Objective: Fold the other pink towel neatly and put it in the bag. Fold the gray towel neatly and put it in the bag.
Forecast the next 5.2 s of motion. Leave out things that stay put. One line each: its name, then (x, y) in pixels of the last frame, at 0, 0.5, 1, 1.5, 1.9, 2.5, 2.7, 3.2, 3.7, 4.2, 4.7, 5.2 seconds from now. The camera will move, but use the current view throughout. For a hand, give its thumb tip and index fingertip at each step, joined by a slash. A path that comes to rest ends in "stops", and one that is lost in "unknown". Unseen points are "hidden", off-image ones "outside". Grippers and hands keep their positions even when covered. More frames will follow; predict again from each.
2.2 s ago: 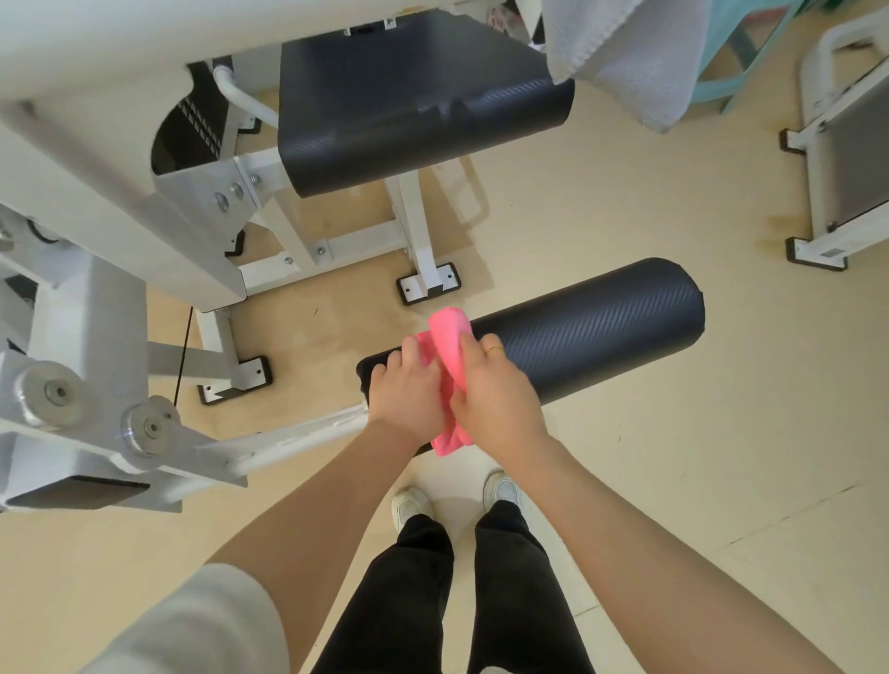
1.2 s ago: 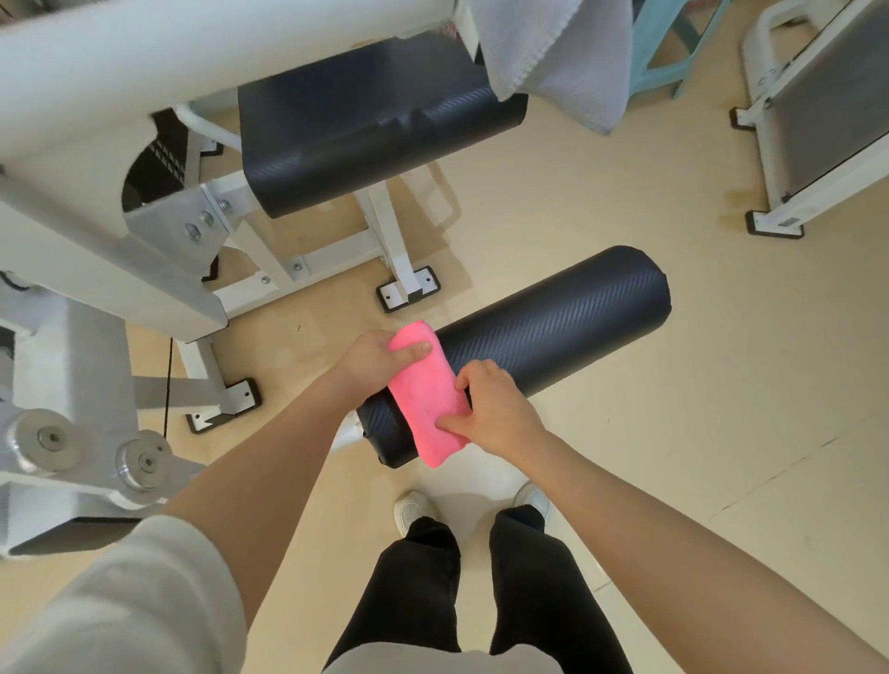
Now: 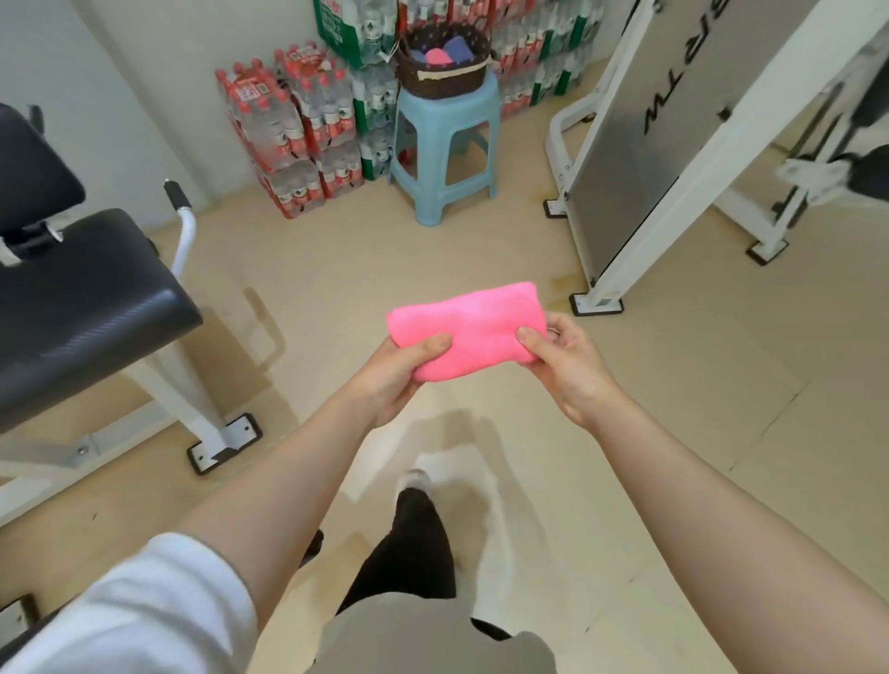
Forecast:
folded pink towel: (468, 331) (511, 176) (528, 69) (491, 46) (446, 40) (435, 100) (437, 97) (437, 47) stops
left hand: (454, 345)/(455, 323) (512, 142)/(510, 125) (528, 28)/(525, 23) outside outside (422, 48)/(417, 52) (423, 49)/(414, 54) (421, 18)/(422, 24) (387, 52)/(388, 57) (459, 221)/(454, 217) (388, 407)/(379, 400) (82, 647)/(80, 631)
right hand: (514, 334)/(528, 321) (551, 132)/(545, 133) outside/(568, 1) outside outside/(463, 2) (439, 72)/(450, 74) (439, 64)/(451, 62) (445, 12)/(447, 14) (398, 29)/(394, 40) (439, 191)/(438, 201) (349, 358)/(353, 366) (84, 548)/(90, 556)

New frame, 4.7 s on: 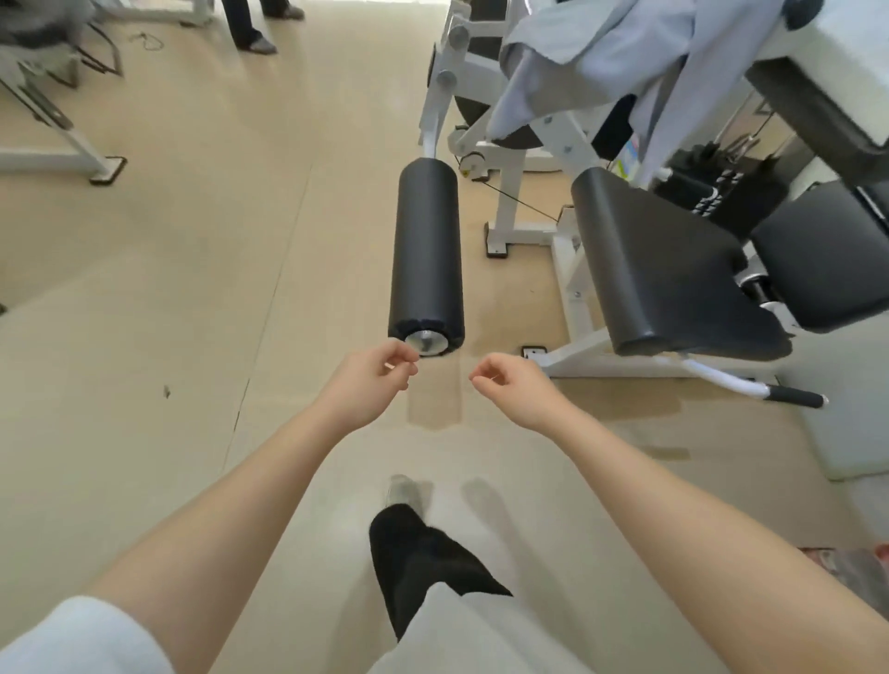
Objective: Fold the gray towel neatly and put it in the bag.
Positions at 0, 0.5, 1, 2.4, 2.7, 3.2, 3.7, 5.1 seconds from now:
light gray towel: (639, 63) (639, 63) (639, 63) (462, 112) (382, 109) (394, 84) (363, 85) (363, 102)
left hand: (406, 364)/(418, 364) (400, 187)/(408, 190) (430, 88)/(440, 86) (433, 61)/(429, 72) (374, 56)/(402, 50) outside (359, 5)/(355, 28) (383, 16)/(383, 32)
right hand: (475, 375)/(471, 380) (443, 198)/(441, 203) (509, 105)/(523, 112) (421, 59)/(415, 69) (399, 52)/(396, 69) (370, 80)/(373, 84) (400, 46)/(394, 40) (386, 24)/(390, 44)

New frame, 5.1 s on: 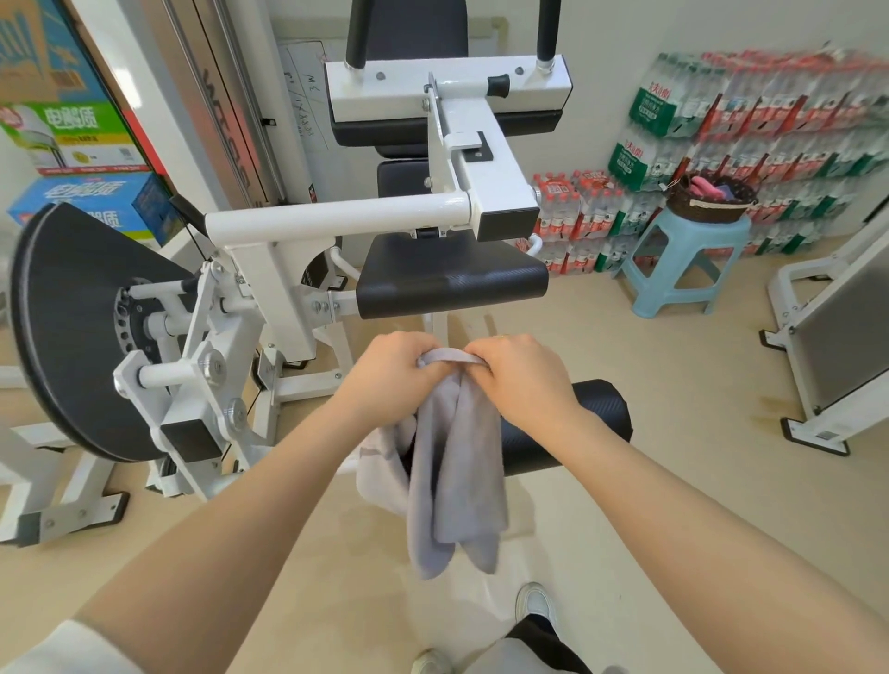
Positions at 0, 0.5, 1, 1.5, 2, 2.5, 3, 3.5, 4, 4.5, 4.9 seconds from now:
light gray towel: (444, 459) (430, 382) (470, 449) (550, 414) (614, 428) (638, 439) (624, 423) (534, 373) (492, 282) (508, 355) (532, 416)
left hand: (449, 353)/(442, 371) (359, 285)/(377, 294) (408, 338)/(412, 345) (513, 302)/(516, 307) (604, 332)/(633, 331) (640, 336)/(649, 350) (566, 321)/(581, 327) (449, 294)/(464, 296) (395, 230)/(402, 218) (418, 345)/(427, 347) (451, 428)/(452, 437)
right hand: (464, 349)/(463, 361) (507, 360)/(502, 377) (567, 322)/(556, 335) (599, 346)/(597, 357) (605, 325)/(605, 331) (604, 339)/(645, 341) (626, 371)/(639, 393) (608, 344)/(627, 362) (595, 222)/(590, 227) (590, 343)/(589, 342) (617, 409)/(620, 409)

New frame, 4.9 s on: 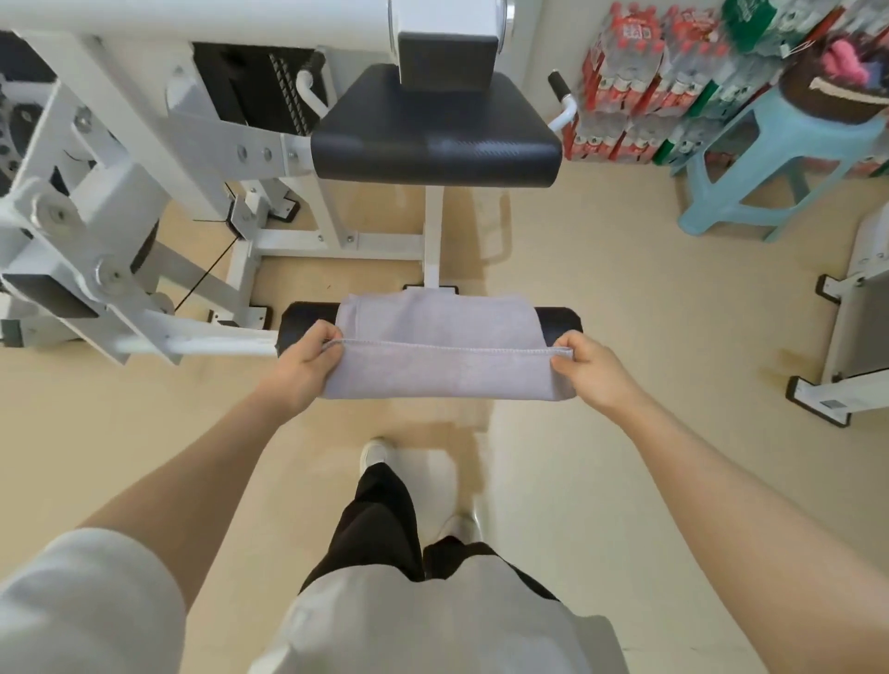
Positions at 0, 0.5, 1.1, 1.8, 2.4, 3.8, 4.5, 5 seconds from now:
light gray towel: (444, 347) (444, 347) (430, 349) (408, 358) (406, 338) (408, 344) (422, 349) (424, 336)
left hand: (342, 344)/(339, 355) (359, 362)/(359, 368) (365, 355)/(367, 358) (344, 381)/(344, 385) (344, 344)/(348, 346) (362, 281)/(355, 303) (362, 283)/(356, 300) (343, 287)/(339, 299)
right hand: (557, 359)/(557, 361) (548, 358)/(529, 344) (366, 314)/(361, 318) (341, 314)/(340, 317) (360, 394)/(367, 373) (461, 340)/(466, 322) (514, 350)/(522, 353) (509, 318)/(538, 291)

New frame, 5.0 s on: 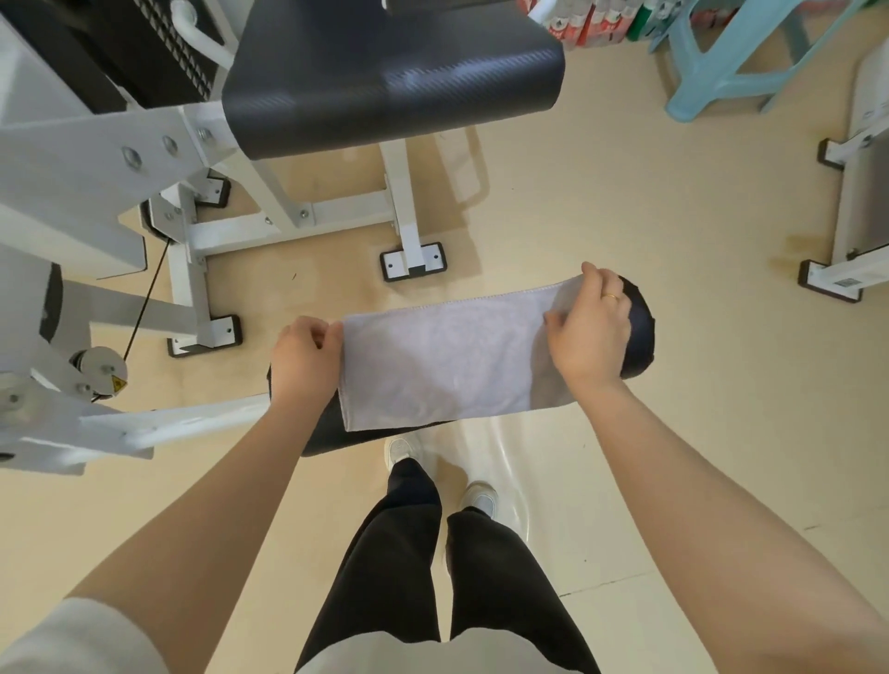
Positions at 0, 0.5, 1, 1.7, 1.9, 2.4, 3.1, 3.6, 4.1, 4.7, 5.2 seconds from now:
light gray towel: (456, 359) (471, 359) (469, 365) (471, 367) (473, 370) (467, 378) (404, 380) (411, 382) (383, 364) (359, 368) (392, 392)
left hand: (336, 321)/(334, 335) (362, 383)/(354, 404) (436, 385)/(427, 339) (446, 411)/(409, 331) (491, 395)/(502, 327) (491, 408)/(493, 311) (361, 359)/(347, 372) (347, 367)/(353, 339) (386, 389)/(397, 338) (360, 332)/(359, 303) (389, 344)/(398, 353)
right hand: (556, 311)/(586, 267) (597, 344)/(598, 354) (456, 375)/(455, 314) (589, 356)/(612, 344) (567, 367)/(574, 373) (518, 394)/(523, 350) (370, 378)/(402, 326) (448, 383)/(477, 368) (386, 389)/(404, 340) (329, 412)/(317, 348) (392, 397)/(440, 334)

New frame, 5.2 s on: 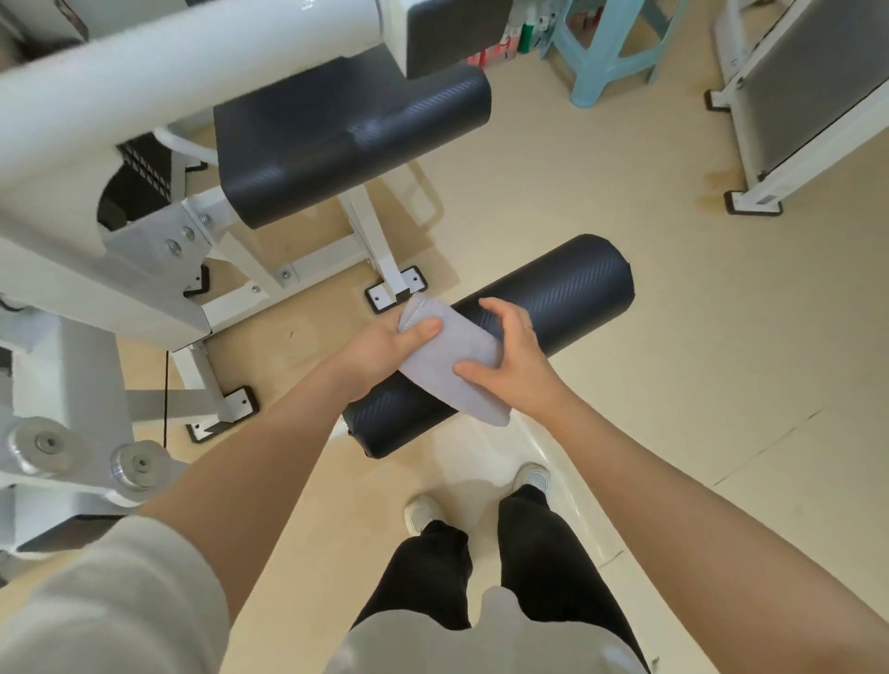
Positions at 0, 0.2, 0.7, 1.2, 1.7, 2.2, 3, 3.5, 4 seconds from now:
light gray towel: (451, 361) (525, 311) (786, 164) outside outside outside outside outside outside
left hand: (439, 323)/(448, 328) (511, 265)/(522, 271) (758, 133)/(768, 140) outside outside outside outside outside outside
right hand: (453, 364)/(473, 307) (532, 340)/(536, 283) (842, 161)/(873, 140) outside outside outside outside outside outside

